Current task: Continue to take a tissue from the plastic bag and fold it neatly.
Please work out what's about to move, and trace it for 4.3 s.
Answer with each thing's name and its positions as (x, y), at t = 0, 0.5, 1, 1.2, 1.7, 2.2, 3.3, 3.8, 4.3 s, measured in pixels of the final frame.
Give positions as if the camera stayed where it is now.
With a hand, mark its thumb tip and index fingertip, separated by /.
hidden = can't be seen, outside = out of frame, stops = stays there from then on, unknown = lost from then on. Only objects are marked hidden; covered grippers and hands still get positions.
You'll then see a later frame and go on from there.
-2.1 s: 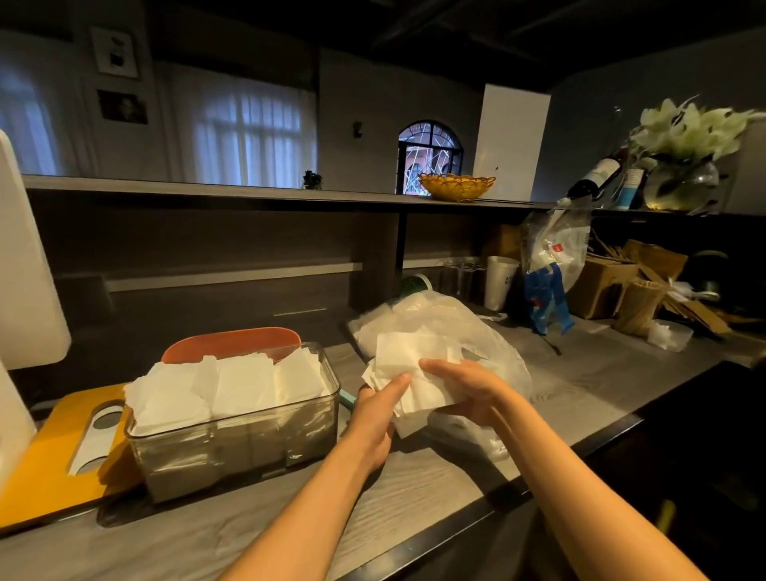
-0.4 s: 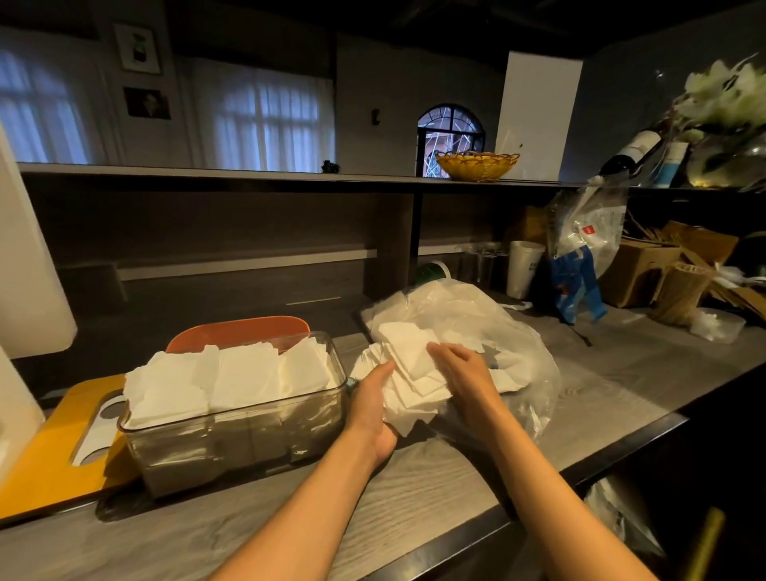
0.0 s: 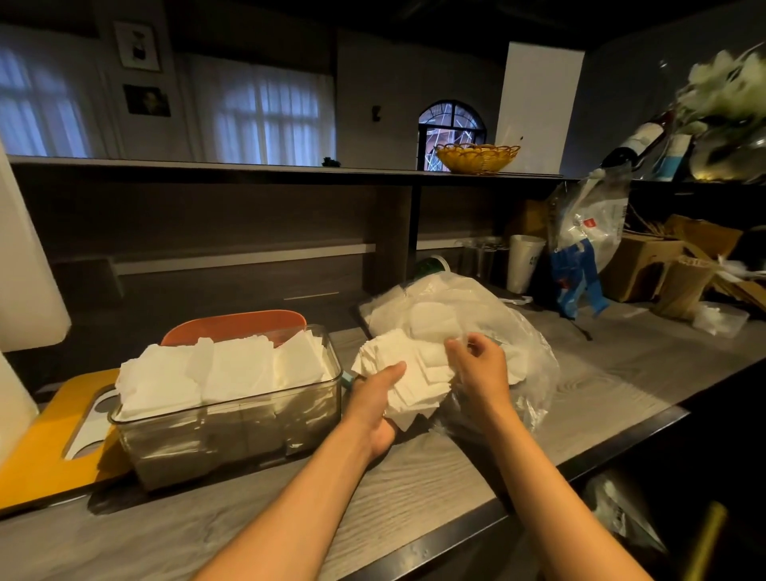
thick stack of white tissues: (407, 371) (405, 370) (419, 383) (424, 381) (408, 379) (414, 381) (413, 376) (411, 378) (420, 374)
left hand: (409, 368)/(412, 357) (414, 366)/(413, 356) (428, 381)/(423, 366) (429, 382)/(424, 367) (417, 363)/(421, 359) (422, 375)/(421, 366) (403, 359)/(409, 354) (410, 366)/(414, 361) (401, 358)/(411, 353)
right hand: (448, 340)/(445, 351) (427, 343)/(419, 346) (427, 345)/(427, 324) (442, 317)/(439, 311) (428, 353)/(422, 351) (433, 359)/(434, 355) (453, 349)/(451, 348) (433, 351)/(425, 356) (452, 349)/(447, 348)

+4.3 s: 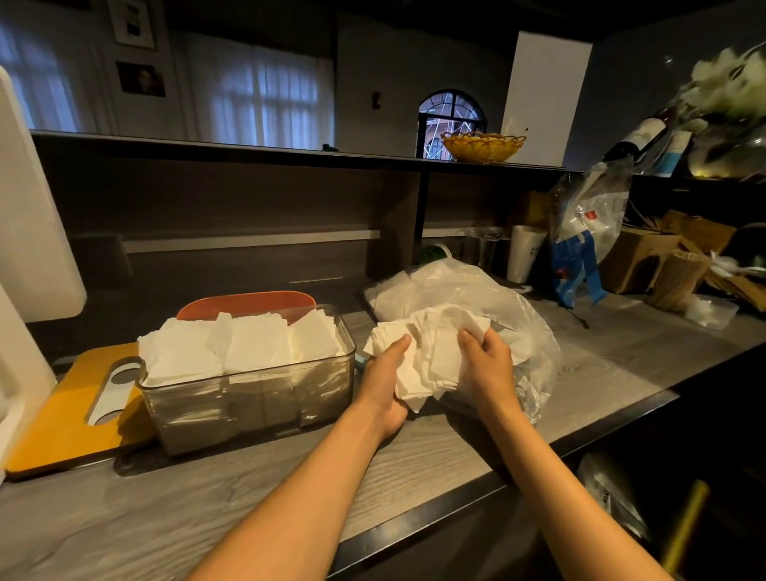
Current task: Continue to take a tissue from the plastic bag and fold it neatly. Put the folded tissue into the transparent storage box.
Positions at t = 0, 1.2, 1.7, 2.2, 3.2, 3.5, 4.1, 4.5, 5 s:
thick stack of white tissues: (429, 355) (428, 356) (433, 366) (456, 362) (165, 476) (170, 481) (179, 489) (186, 485) (187, 488)
left hand: (411, 339)/(420, 334) (401, 325)/(431, 327) (433, 348)/(446, 350) (449, 344)/(446, 338) (117, 448)/(130, 417) (103, 432)/(124, 430) (113, 425)/(126, 427) (140, 411)/(154, 417) (135, 410)/(146, 419)
right hand: (460, 331)/(454, 330) (434, 339)/(440, 325) (446, 333)/(435, 325) (482, 341)/(481, 327) (170, 459)/(209, 402) (181, 407)/(208, 412) (218, 407)/(213, 432) (218, 411)/(202, 438) (235, 415)/(208, 422)

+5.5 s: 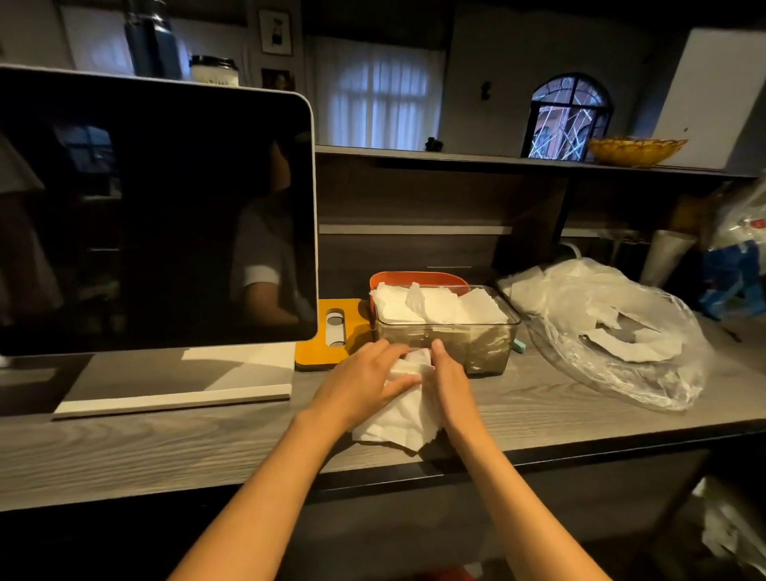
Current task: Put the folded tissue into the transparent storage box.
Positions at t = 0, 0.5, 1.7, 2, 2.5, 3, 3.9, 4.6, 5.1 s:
thick stack of white tissues: (405, 401) (396, 381) (402, 367) (400, 376) (405, 377) (411, 382) (393, 372) (401, 385) (400, 384)
left hand: (419, 373)/(411, 343) (412, 350)/(395, 324) (379, 324)/(392, 337) (355, 316)/(361, 352) (399, 315)/(410, 330) (377, 324)/(378, 327) (374, 346)/(373, 335) (370, 345)/(373, 343) (371, 338)/(371, 343)
right hand: (431, 339)/(405, 352) (408, 382)/(405, 322) (402, 345)/(403, 345) (410, 364)/(410, 363) (441, 332)/(400, 349) (426, 364)/(416, 354) (394, 380)/(397, 342) (417, 345)/(418, 350) (418, 348)/(409, 348)

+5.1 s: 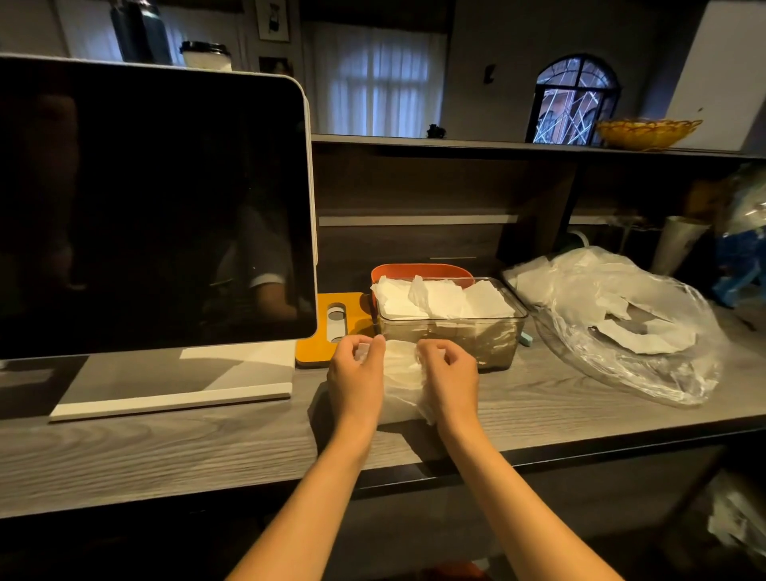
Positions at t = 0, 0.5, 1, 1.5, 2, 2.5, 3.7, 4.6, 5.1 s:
thick stack of white tissues: (403, 381) (400, 386) (398, 390) (402, 393) (392, 370) (412, 371) (417, 381) (415, 388) (414, 402)
left hand: (373, 334)/(372, 339) (363, 340)/(371, 338) (353, 344)/(364, 338) (388, 331)/(396, 349) (381, 357)/(381, 346) (408, 364)/(404, 351) (399, 373)/(386, 342) (385, 344)/(386, 342) (393, 342)/(402, 366)
right hand: (422, 343)/(412, 343) (425, 350)/(409, 355) (415, 348)/(403, 349) (422, 338)/(413, 374) (428, 309)/(404, 334) (438, 311)/(425, 321) (429, 377)/(437, 335) (436, 349)/(432, 348) (429, 340)/(423, 375)

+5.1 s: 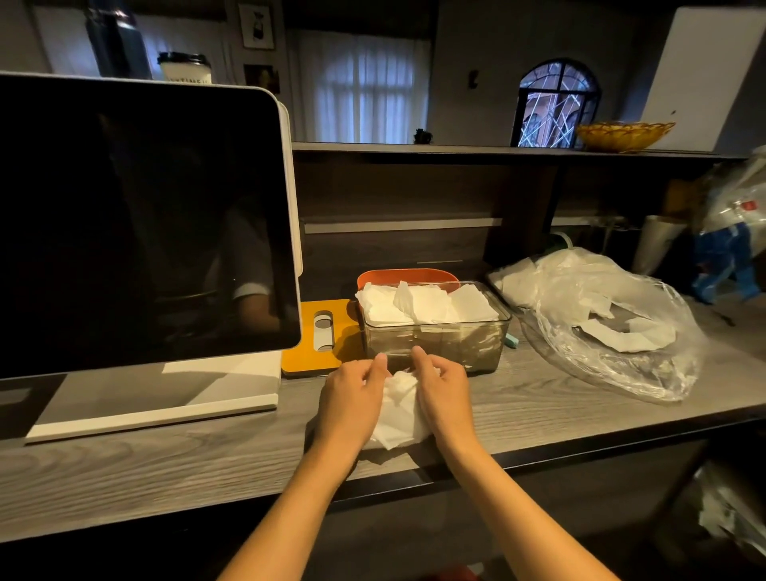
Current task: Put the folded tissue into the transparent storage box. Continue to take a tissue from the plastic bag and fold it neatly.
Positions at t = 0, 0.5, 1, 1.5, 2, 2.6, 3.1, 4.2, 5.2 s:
thick stack of white tissues: (400, 409) (444, 367) (473, 274) (463, 296) (467, 297) (463, 303) (471, 298) stops
small bunch of loose white tissues: (627, 334) (627, 334) (627, 334) (627, 334) (627, 334) (627, 334) (627, 334) (618, 328) (588, 315)
left hand: (378, 350)/(388, 373) (459, 351)/(452, 337) (474, 262)/(471, 271) (437, 259)/(446, 286) (432, 263)/(431, 286) (442, 235)/(444, 257) (463, 226)/(473, 251) (581, 288)/(581, 285) (555, 288)/(563, 283)
right hand: (414, 346)/(409, 381) (451, 273)/(449, 320) (471, 263)/(474, 267) (459, 286)/(470, 291) (467, 244)/(476, 232) (462, 249)/(467, 269) (525, 231)/(504, 250) (610, 342)/(605, 340) (584, 305)/(589, 328)

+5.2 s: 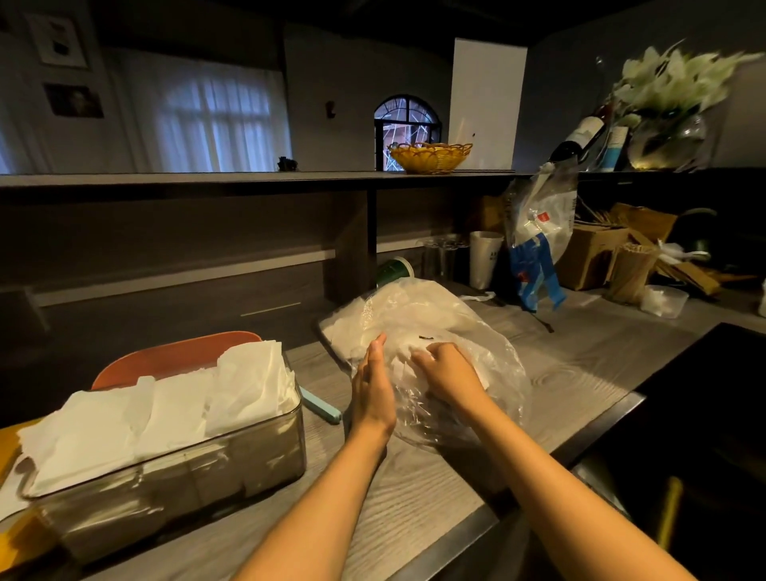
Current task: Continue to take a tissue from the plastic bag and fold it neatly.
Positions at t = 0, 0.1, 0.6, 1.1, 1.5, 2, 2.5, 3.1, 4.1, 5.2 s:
small bunch of loose white tissues: (419, 357) (413, 348) (419, 336) (385, 373) (365, 369) (355, 382) (375, 379) (392, 385) (395, 372) (400, 367)
left hand: (369, 340)/(384, 327) (373, 335)/(387, 328) (388, 356)/(395, 357) (340, 359)/(380, 366) (355, 373)/(355, 372) (354, 361)/(357, 369) (357, 376)/(351, 372) (351, 373)/(372, 374) (401, 407)/(389, 389) (341, 364)/(394, 373)
right hand: (412, 348)/(422, 373) (419, 345)/(424, 373) (446, 319)/(429, 325) (383, 359)/(372, 378) (397, 330)/(402, 349) (361, 373)/(372, 369) (422, 332)/(415, 350) (383, 325)/(376, 334) (410, 277)/(400, 280) (395, 269)/(393, 280)

